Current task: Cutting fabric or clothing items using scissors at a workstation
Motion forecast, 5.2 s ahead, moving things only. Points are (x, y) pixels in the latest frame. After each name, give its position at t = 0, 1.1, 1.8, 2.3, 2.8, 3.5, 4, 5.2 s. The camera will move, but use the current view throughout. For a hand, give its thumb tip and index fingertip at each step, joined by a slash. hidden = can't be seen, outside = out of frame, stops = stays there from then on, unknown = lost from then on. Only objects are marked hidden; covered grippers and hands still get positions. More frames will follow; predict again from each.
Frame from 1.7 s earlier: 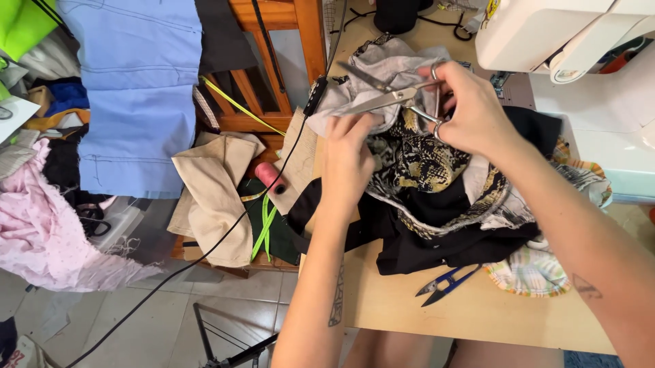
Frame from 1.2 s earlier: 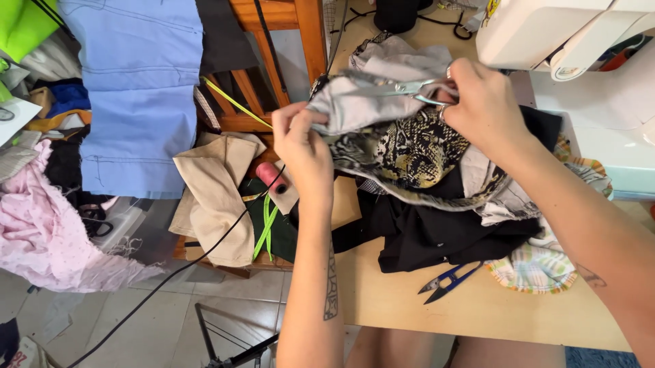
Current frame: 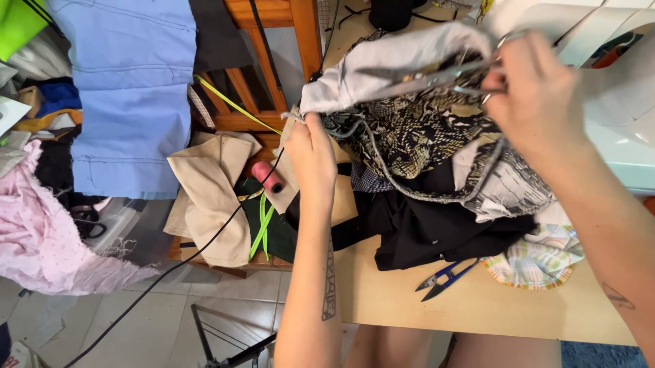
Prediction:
large silver scissors: (435, 81) (459, 112) (484, 110) (484, 114) (474, 144) (432, 182) (448, 181) (546, 110)
snake-print garment with pale gray reverse: (414, 125) (408, 136) (403, 141) (404, 143) (397, 140) (399, 139) (387, 132) (430, 123)
left hand: (307, 114)/(319, 141) (314, 130)/(320, 112) (300, 141)/(314, 132) (429, 152)/(433, 128) (375, 126)/(394, 114) (416, 139)/(423, 110) (442, 132)/(422, 116) (460, 58)/(449, 52)
right hand: (503, 61)/(505, 67) (484, 122)/(499, 117) (477, 132)/(498, 126) (479, 134)/(499, 127) (471, 143)/(487, 131) (467, 153)/(464, 161) (466, 159)/(473, 159) (493, 136)/(510, 135)

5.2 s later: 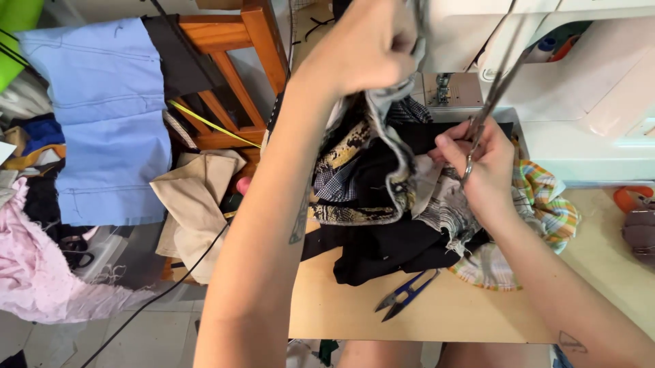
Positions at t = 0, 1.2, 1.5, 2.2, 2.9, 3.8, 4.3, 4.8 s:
large silver scissors: (487, 110) (428, 113) (420, 134) (439, 119) (413, 176) (401, 169) (404, 166) (410, 172)
snake-print garment with pale gray reverse: (374, 133) (350, 145) (352, 145) (359, 146) (340, 142) stops
left hand: (389, 68)/(374, 64) (370, 167)/(359, 118) (364, 170)/(360, 110) (376, 175)/(354, 101) (361, 155)/(291, 87) (363, 159)/(302, 88) (359, 156)/(302, 90) (352, 151)/(307, 89)
right hand: (439, 139)/(457, 137) (404, 130)/(426, 127) (394, 157)/(410, 153) (404, 148)/(417, 151) (419, 212)/(453, 198) (405, 202)/(446, 194) (404, 194)/(454, 194) (409, 201)/(455, 196)

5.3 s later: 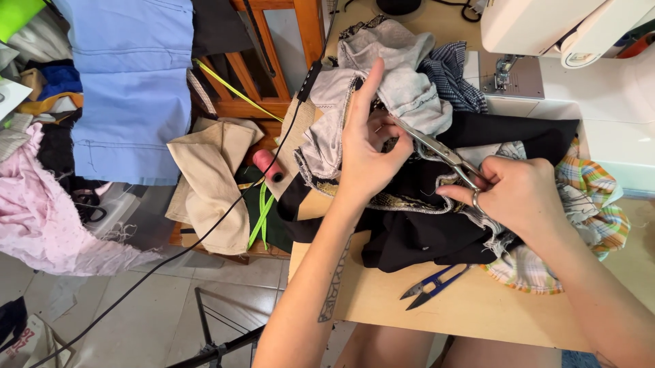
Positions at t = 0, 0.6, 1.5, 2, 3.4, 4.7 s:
large silver scissors: (450, 157) (453, 159) (455, 154) (454, 154) (466, 151) (465, 146)
left hand: (402, 135)/(381, 66) (402, 137)/(375, 63) (411, 142)/(366, 60) (424, 148)/(389, 70) (423, 138)/(393, 71) (425, 141)/(377, 79)
right hand: (442, 193)/(498, 193) (447, 184)/(503, 194) (446, 184)/(504, 190) (441, 178)/(503, 180) (453, 171)/(520, 184) (459, 180)/(523, 177)

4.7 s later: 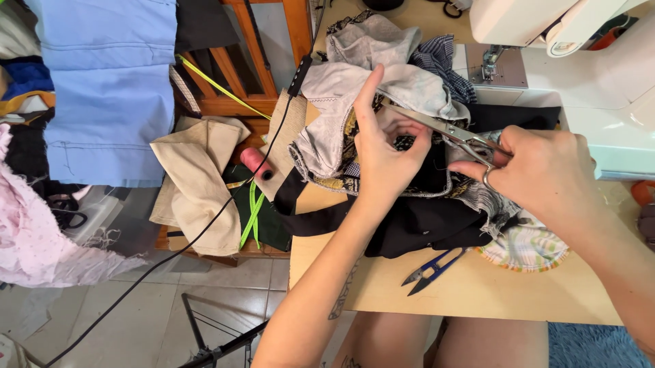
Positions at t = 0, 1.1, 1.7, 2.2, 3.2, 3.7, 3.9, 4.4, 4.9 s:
large silver scissors: (458, 135) (464, 139) (473, 141) (482, 143) (492, 138) (482, 133) (483, 132) (481, 139) (474, 142)
snake-print garment with pale gray reverse: (395, 114) (396, 116) (398, 116) (401, 118) (406, 118) stops
left hand: (424, 130)/(378, 69) (386, 104)/(404, 101) (380, 106)/(394, 93) (399, 111)/(406, 101) (401, 116)/(399, 93) (405, 119)/(394, 93) (406, 123)/(398, 97) (447, 142)/(398, 78) (431, 140)/(389, 79)
right hand: (454, 169)/(515, 163) (478, 172)/(535, 166) (484, 177)/(545, 163) (486, 172)/(547, 162) (501, 166)/(561, 160) (488, 165)/(548, 149) (492, 161)/(554, 150) (492, 164)/(555, 153) (486, 167)/(548, 152)

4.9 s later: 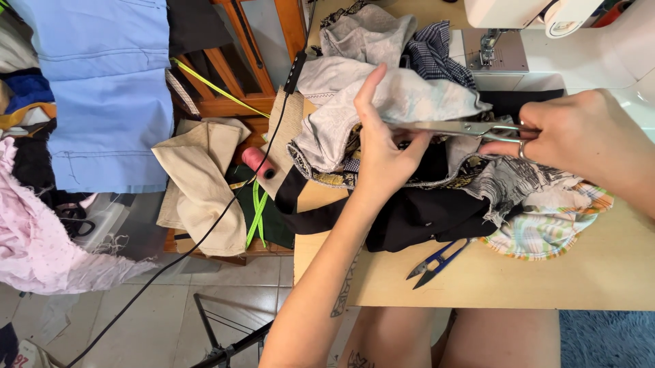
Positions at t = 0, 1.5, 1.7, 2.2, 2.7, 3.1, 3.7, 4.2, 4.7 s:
large silver scissors: (473, 129) (455, 128) (457, 125) (471, 118) (501, 130) (515, 131) (490, 135) (467, 134) (470, 134)
snake-print garment with pale gray reverse: (403, 112) (400, 111) (399, 111) (402, 118) (416, 118) (427, 117) (413, 117) (407, 116) (407, 117)
left hand: (427, 129)/(381, 70) (433, 133)/(370, 66) (436, 132)/(374, 64) (346, 147)/(338, 131) (398, 123)/(407, 105) (403, 97)/(407, 94) (389, 110)/(386, 115) (406, 131)/(395, 112) (407, 129)/(393, 115)
right hand: (487, 154)/(549, 136) (466, 158)/(524, 146) (474, 152)/(536, 140) (482, 144)/(545, 122) (515, 154)/(579, 143) (530, 162)/(597, 145) (507, 167)/(571, 140) (483, 169)/(534, 133) (490, 165)/(552, 137)

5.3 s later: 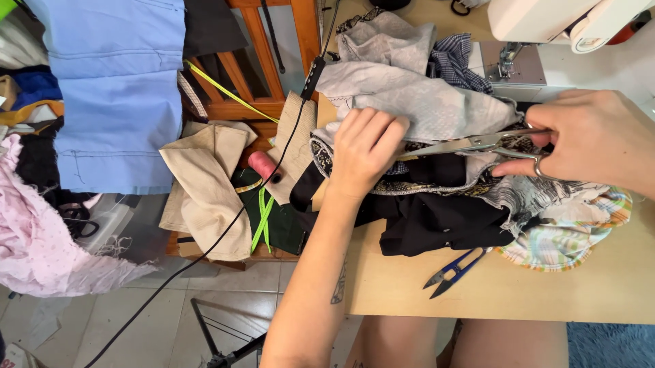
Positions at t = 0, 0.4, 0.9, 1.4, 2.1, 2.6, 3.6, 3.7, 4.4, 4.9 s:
large silver scissors: (481, 142) (476, 142) (475, 144) (503, 126) (496, 131) (494, 141) (528, 125) (527, 125) (512, 138) (496, 148)
left hand: (407, 117)/(401, 124) (404, 127)/(408, 130) (410, 130)/(408, 130) (397, 118)/(395, 112) (427, 136)/(423, 116) (429, 142)/(431, 126) (381, 112)/(387, 113) (384, 110)/(391, 109) (395, 120)/(401, 133) (408, 131)/(416, 126)
right hand: (498, 173)/(560, 142) (493, 173)/(552, 140) (496, 173)/(560, 148) (514, 159)/(574, 132) (514, 170)/(571, 136) (513, 168)/(570, 132) (538, 156)/(612, 130) (539, 150)/(611, 132) (531, 164)/(601, 142) (518, 180)/(580, 153)

